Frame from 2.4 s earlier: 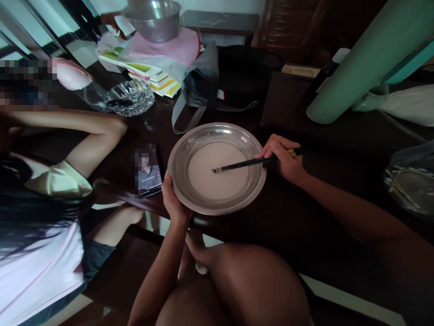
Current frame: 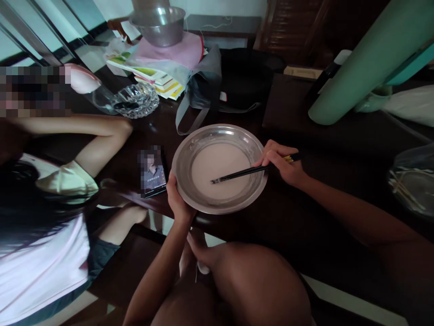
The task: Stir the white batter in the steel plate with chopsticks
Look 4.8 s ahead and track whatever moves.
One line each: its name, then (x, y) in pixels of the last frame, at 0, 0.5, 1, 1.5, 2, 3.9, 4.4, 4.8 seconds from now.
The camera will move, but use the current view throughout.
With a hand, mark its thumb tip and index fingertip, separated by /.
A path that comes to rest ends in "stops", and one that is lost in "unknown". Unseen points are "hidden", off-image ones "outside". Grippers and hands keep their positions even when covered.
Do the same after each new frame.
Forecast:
pair of black chopsticks: (255, 169) (258, 161) (255, 167) (260, 167) (254, 163) (256, 169) (259, 160) (262, 163)
right hand: (266, 150)/(263, 166) (270, 146)/(266, 163) (266, 149)/(262, 165) (270, 147)/(266, 165) (268, 149)/(264, 164) (270, 149)/(266, 165) (272, 144)/(269, 161) (274, 145)/(270, 163)

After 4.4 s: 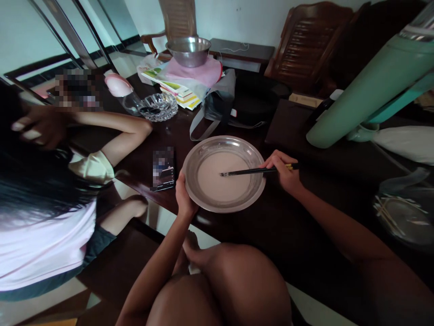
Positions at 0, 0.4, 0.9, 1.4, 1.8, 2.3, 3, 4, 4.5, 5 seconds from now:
right hand: (271, 159)/(267, 172) (273, 159)/(268, 174) (265, 163)/(262, 175) (272, 159)/(268, 174) (270, 161)/(266, 176) (266, 163)/(262, 175) (268, 161)/(264, 174) (270, 160)/(266, 173) (264, 164)/(261, 177) (270, 160)/(265, 174)

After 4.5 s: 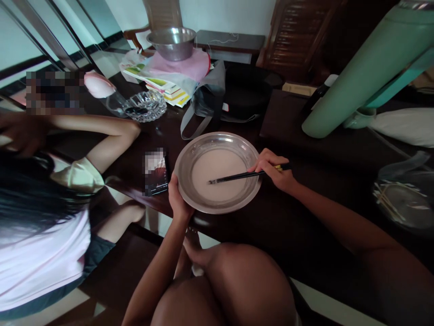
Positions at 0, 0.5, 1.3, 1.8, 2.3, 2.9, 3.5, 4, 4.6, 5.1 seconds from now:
pair of black chopsticks: (250, 174) (256, 168) (250, 173) (256, 167) (251, 174) (256, 173) (257, 170) (250, 171) (251, 174) (257, 166)

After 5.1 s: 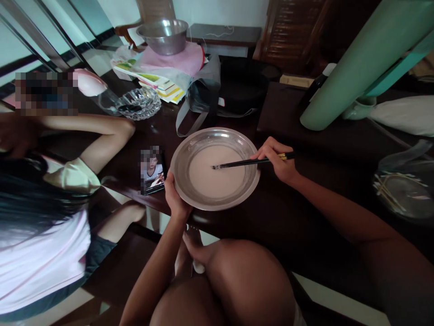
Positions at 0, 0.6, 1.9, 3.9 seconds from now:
pair of black chopsticks: (254, 161) (248, 170) (256, 160) (258, 173)
right hand: (262, 148)/(258, 163) (257, 158)/(253, 169) (267, 145)/(260, 162) (277, 158)/(266, 173)

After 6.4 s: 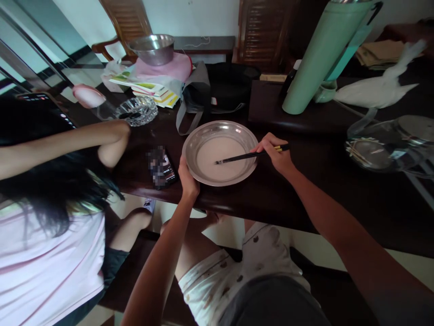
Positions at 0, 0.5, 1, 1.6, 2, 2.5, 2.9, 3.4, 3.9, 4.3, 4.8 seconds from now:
pair of black chopsticks: (252, 155) (257, 151) (256, 157) (262, 152) (262, 149) (262, 147) (263, 151) (255, 152) (255, 149) (255, 149) (262, 144)
right hand: (263, 140)/(259, 153) (267, 139)/(261, 153) (266, 138)/(261, 154) (276, 133)/(268, 151) (281, 129)/(269, 146) (279, 129)/(268, 144) (280, 129)/(269, 145) (265, 138)/(271, 137) (272, 132)/(267, 143) (273, 130)/(266, 143) (277, 131)/(267, 147)

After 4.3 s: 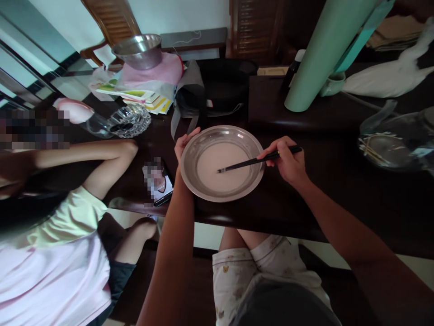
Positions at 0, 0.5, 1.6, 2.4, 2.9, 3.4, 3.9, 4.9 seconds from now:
pair of black chopsticks: (260, 159) (267, 153) (263, 154) (267, 157) (258, 162) (263, 155) (262, 161) (265, 162)
right hand: (280, 138)/(272, 151) (285, 138)/(274, 155) (281, 137)/(268, 149) (284, 136)/(271, 148) (274, 143)/(263, 154) (279, 140)/(269, 154) (279, 141)/(269, 158) (282, 140)/(270, 158)

